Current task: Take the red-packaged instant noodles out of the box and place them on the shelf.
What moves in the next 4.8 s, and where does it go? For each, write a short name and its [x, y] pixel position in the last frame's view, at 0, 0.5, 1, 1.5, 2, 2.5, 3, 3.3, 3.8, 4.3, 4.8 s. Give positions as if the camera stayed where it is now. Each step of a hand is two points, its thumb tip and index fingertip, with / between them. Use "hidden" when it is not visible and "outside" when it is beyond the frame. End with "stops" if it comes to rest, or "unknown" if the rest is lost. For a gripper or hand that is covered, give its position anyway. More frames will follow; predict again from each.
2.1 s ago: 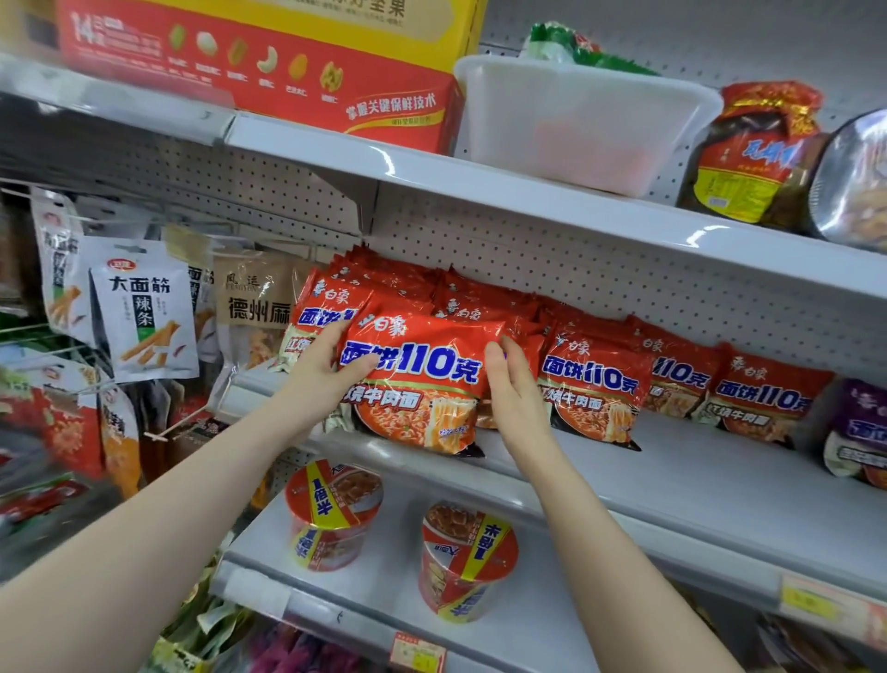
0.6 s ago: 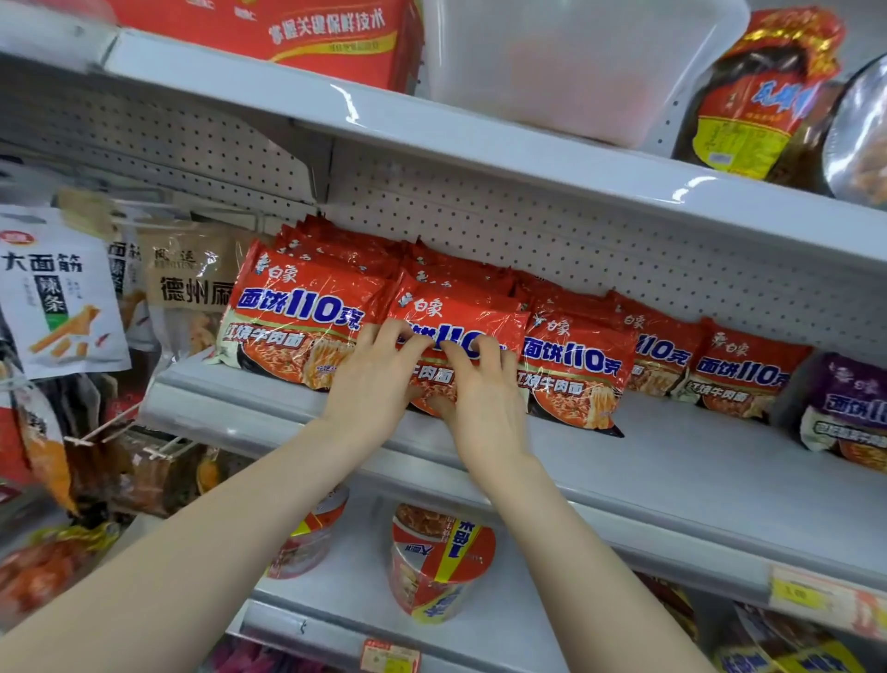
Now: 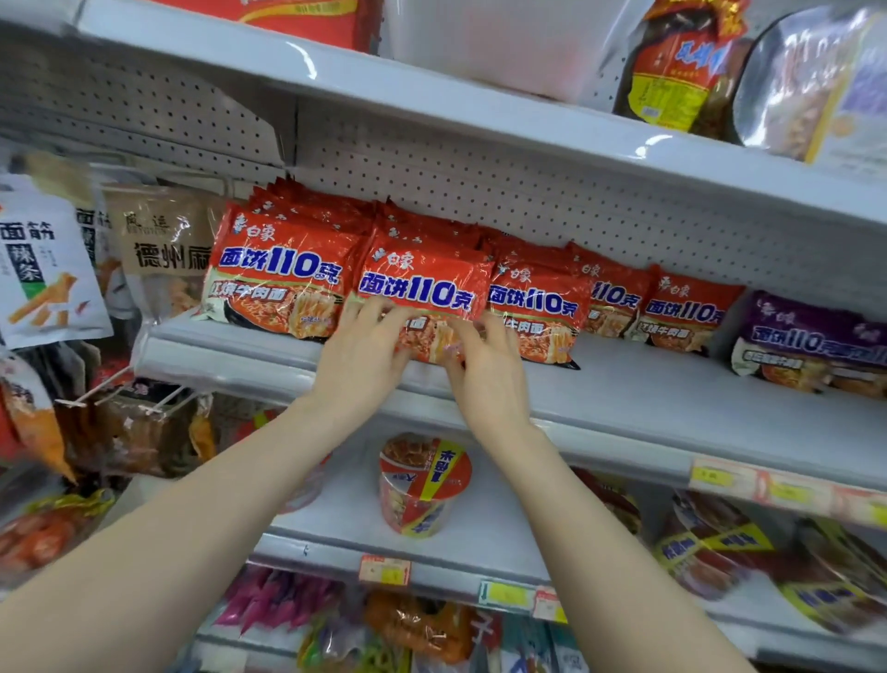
red instant noodle packet: [420, 296] [539, 366] stops
left hand: [405, 352]/[409, 313] [540, 446]/[546, 413] [676, 587]/[673, 558] outside outside outside outside outside outside outside outside
right hand: [450, 360]/[455, 323] [582, 463]/[587, 429] [726, 598]/[719, 563] outside outside outside outside outside outside outside outside

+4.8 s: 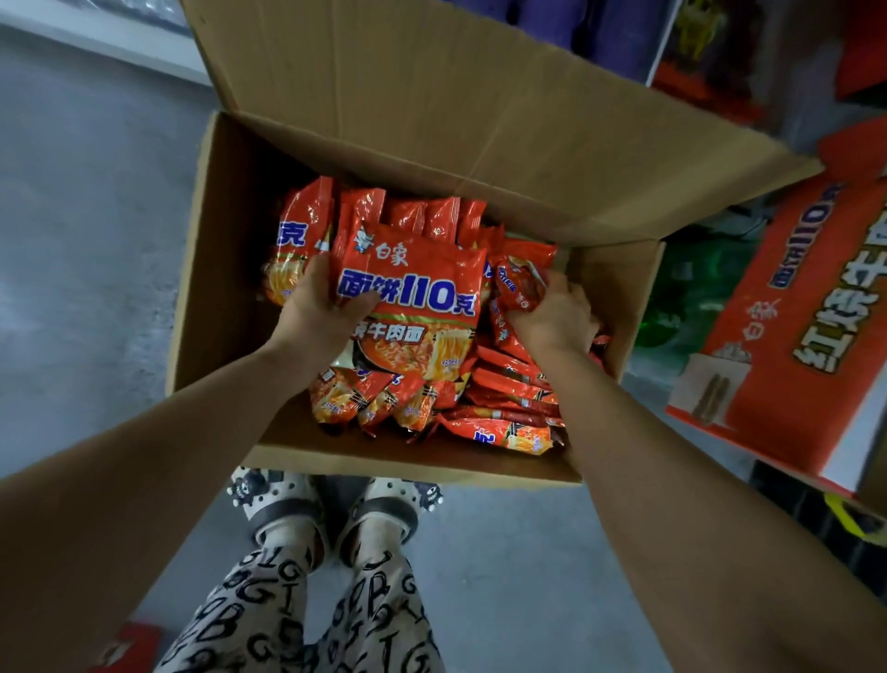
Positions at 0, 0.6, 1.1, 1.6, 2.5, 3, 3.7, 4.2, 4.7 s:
red instant noodle packet: [409, 305] [397, 315] [359, 292] hidden hidden hidden hidden hidden hidden
red instant noodle packet: [521, 275] [541, 275] [567, 284] hidden hidden hidden hidden hidden hidden
left hand: [379, 293]/[360, 264] [368, 299]/[345, 265] [285, 271]/[262, 213] unknown
right hand: [501, 308]/[546, 272] [557, 311]/[577, 268] [598, 314]/[654, 251] unknown

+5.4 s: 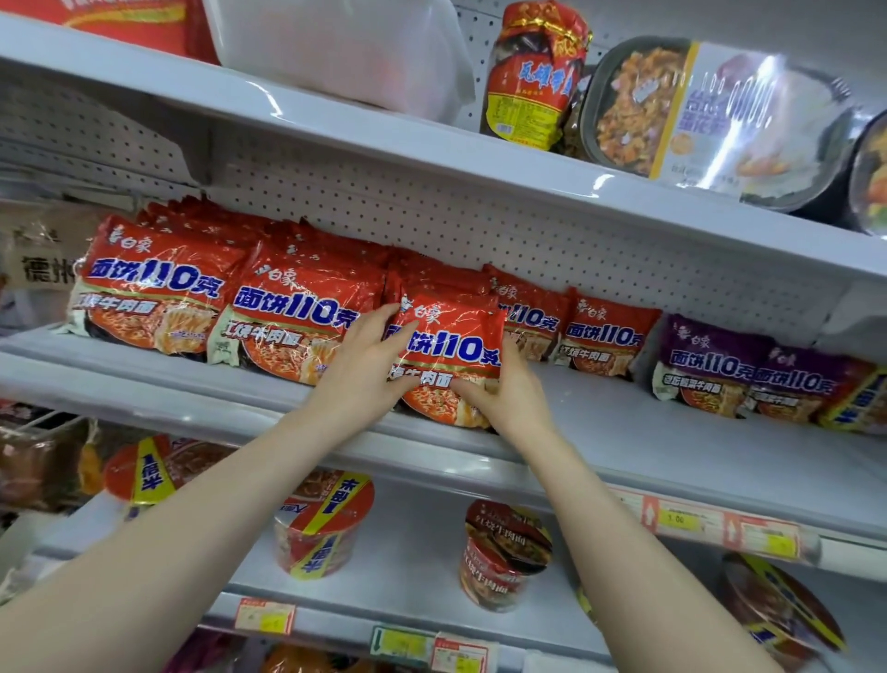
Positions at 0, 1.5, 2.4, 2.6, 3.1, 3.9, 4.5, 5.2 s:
left hand: [418, 380]/[412, 317] [440, 401]/[447, 359] outside outside outside outside outside outside
right hand: [449, 383]/[488, 330] [489, 410]/[490, 369] outside outside outside outside outside outside

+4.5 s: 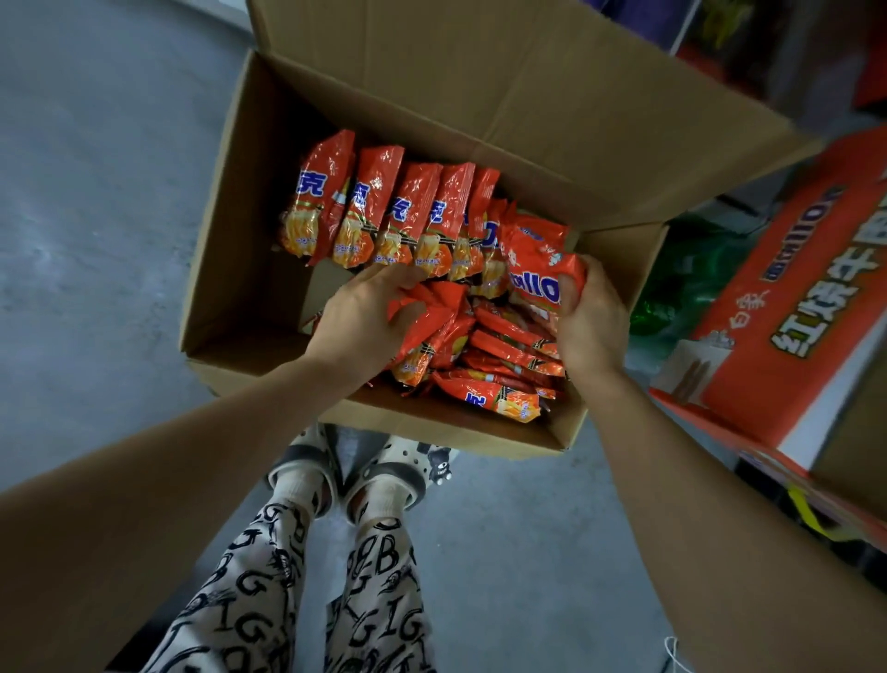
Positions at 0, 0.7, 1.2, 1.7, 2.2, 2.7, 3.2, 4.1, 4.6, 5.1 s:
red instant noodle packet: [541, 282] [441, 289] [404, 293] [414, 289] [379, 253] hidden hidden hidden hidden hidden
red instant noodle packet: [510, 327] [510, 327] [510, 327] [505, 310] [557, 304] hidden hidden hidden hidden hidden
left hand: [416, 305]/[421, 272] [417, 285]/[394, 235] [377, 291]/[351, 238] [387, 286]/[363, 236] [331, 252]/[294, 186] unknown
right hand: [563, 275]/[575, 261] [518, 250]/[510, 246] [522, 327]/[542, 296] [522, 306]/[521, 289] [593, 289]/[595, 292] unknown

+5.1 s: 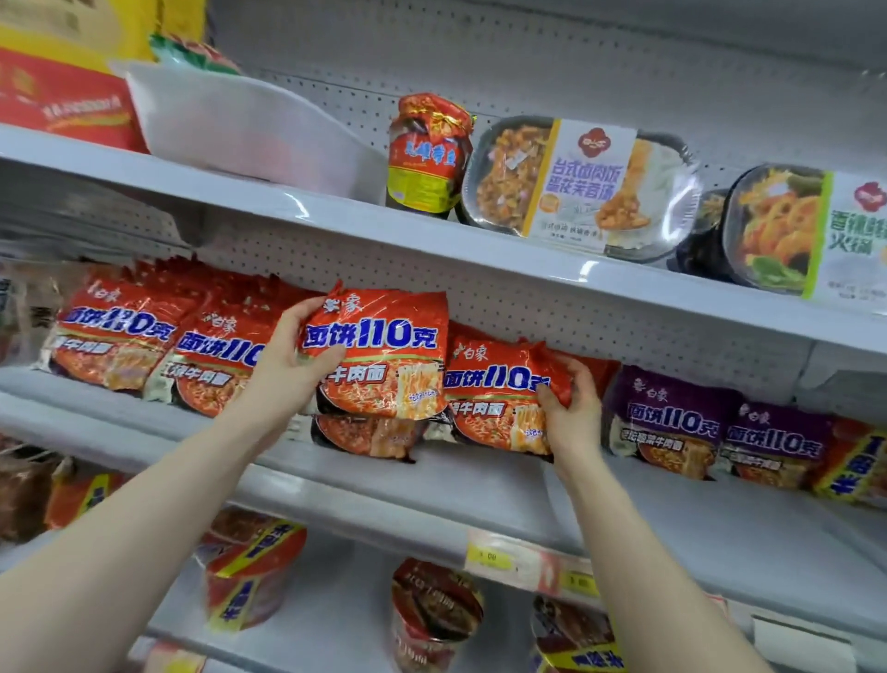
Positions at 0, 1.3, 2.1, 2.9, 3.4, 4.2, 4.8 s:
red instant noodle packet: [374, 351] [431, 383] [504, 406] [489, 393] [489, 385] stops
left hand: [343, 345]/[328, 300] [399, 375]/[389, 328] [474, 438]/[491, 411] [457, 439]/[469, 422] [465, 439]/[472, 419] [455, 435]/[461, 395] [467, 433]/[474, 413]
right hand: [541, 386]/[556, 358] [468, 381]/[498, 348] [520, 425]/[554, 389] [503, 440]/[491, 418] [506, 404]/[510, 392] [493, 434]/[481, 404] [534, 441]/[510, 400]

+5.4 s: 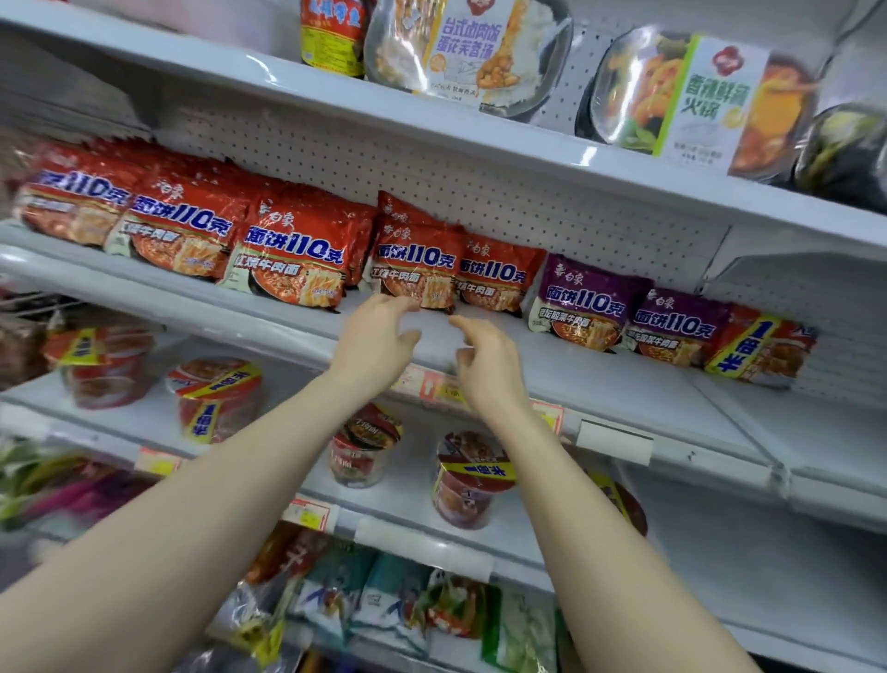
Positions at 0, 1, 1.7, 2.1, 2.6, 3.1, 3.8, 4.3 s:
left hand: [416, 329]/[416, 302] outside/[332, 668] outside outside outside outside outside outside
right hand: [468, 351]/[455, 317] outside outside outside outside outside outside outside

